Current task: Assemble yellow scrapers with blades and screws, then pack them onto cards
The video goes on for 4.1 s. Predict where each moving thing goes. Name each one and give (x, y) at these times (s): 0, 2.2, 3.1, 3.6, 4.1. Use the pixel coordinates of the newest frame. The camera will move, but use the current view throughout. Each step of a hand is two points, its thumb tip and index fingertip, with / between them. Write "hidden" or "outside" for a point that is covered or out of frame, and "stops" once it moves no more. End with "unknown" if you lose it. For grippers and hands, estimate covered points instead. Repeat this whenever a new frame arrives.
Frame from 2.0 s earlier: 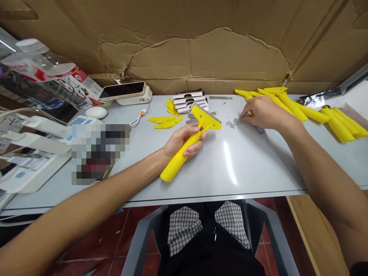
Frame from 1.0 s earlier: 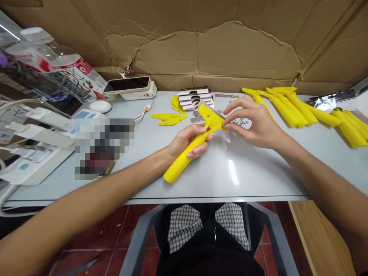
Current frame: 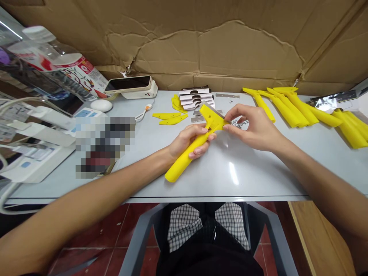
clear purple-handled screwdriver: hidden hidden (254, 114) (242, 120) (244, 124)
small metal screw: (223, 126) (215, 121) stops

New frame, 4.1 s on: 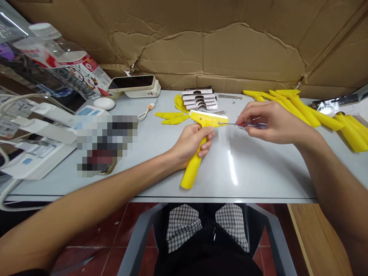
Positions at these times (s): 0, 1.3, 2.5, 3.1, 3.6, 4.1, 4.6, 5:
clear purple-handled screwdriver: (247, 125) hidden (249, 113) (250, 113) (249, 113) (248, 116) (245, 113) (245, 116)

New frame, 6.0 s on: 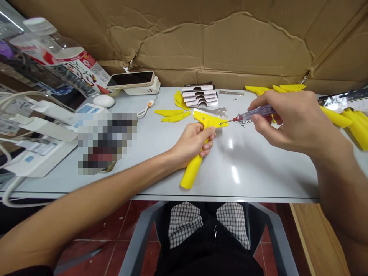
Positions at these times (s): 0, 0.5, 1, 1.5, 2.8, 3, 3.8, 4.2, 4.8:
right hand: (255, 117)/(250, 114) (260, 107)/(250, 108) (252, 109)/(248, 111) (247, 116)/(251, 114) (252, 112)/(252, 110) (255, 120)/(248, 105) (254, 123)/(248, 111) (251, 121)/(248, 109) (252, 121)/(251, 116)

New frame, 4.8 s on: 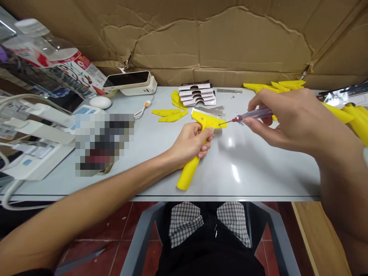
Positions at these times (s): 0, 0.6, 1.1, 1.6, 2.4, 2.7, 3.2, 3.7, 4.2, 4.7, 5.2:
yellow scraper with blade: (198, 146) (198, 148) (198, 148) (196, 138) (203, 138) (199, 135) (195, 137) (194, 138) (201, 136) stops
clear purple-handled screwdriver: (248, 116) (250, 117) (250, 119) (245, 127) (260, 119) (261, 119) (260, 121) (260, 121) (263, 129) hidden hidden
left hand: (214, 130)/(209, 139) (223, 131)/(209, 139) (220, 129)/(209, 140) (207, 116)/(205, 127) (219, 129)/(209, 120) (216, 123)/(206, 117) (203, 117)/(202, 120) (203, 119)/(202, 122) (210, 122)/(212, 121) (213, 122)/(213, 120) (213, 122)/(214, 120)
right hand: (249, 119)/(248, 114) (248, 123)/(242, 117) (247, 123)/(245, 123) (244, 128)/(239, 129) (260, 123)/(262, 123) (255, 123)/(258, 117) (253, 124)/(255, 115) (254, 123)/(255, 116) (252, 119)/(247, 114) (241, 116)/(236, 120) (236, 119)/(234, 124)

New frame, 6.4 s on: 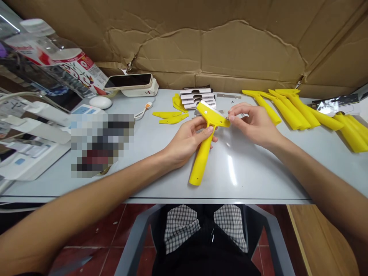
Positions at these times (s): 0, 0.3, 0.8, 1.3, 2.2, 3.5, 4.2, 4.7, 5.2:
clear purple-handled screwdriver: (260, 132) (260, 132) (260, 132) (260, 132) (260, 132) (260, 132) (258, 120) (266, 134) (266, 134)
small metal nut: (228, 118) (224, 124) (223, 125) (224, 126) (223, 124) hidden hidden hidden hidden
left hand: (218, 128)/(218, 125) (220, 129)/(220, 127) (220, 130)/(222, 127) (221, 131)/(223, 128) (215, 126)/(206, 112) (214, 123)/(214, 117) (218, 128)/(213, 121) stops
right hand: (227, 117)/(227, 122) (226, 122)/(222, 125) (226, 123)/(225, 127) (228, 123)/(225, 127) (225, 123)/(230, 117) (247, 114)/(253, 115) (262, 124)/(262, 123) (244, 122)/(250, 121) (247, 119)/(247, 121)

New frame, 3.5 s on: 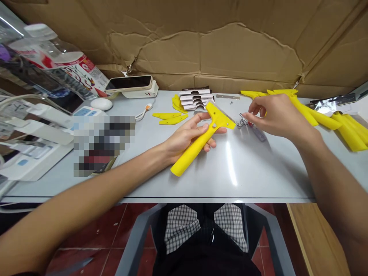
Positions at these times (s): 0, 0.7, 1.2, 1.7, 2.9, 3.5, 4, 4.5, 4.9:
clear purple-handled screwdriver: (257, 131) (257, 120) (265, 133) (265, 133) (265, 133) (265, 133) (265, 133) (256, 128) (247, 123)
small metal screw: hidden hidden hidden (246, 120) (221, 124) (222, 123) (230, 129) stops
left hand: (213, 124)/(213, 117) (216, 128)/(212, 121) (215, 128)/(212, 122) (216, 129)/(212, 122) (221, 133)/(214, 127) (218, 130)/(213, 123) (214, 130)/(213, 123) stops
right hand: (245, 115)/(251, 116) (260, 124)/(261, 123) (243, 122)/(249, 121) (245, 119)/(246, 121) (224, 123)/(223, 125) (224, 121)/(227, 123) (252, 134)/(258, 129) unknown

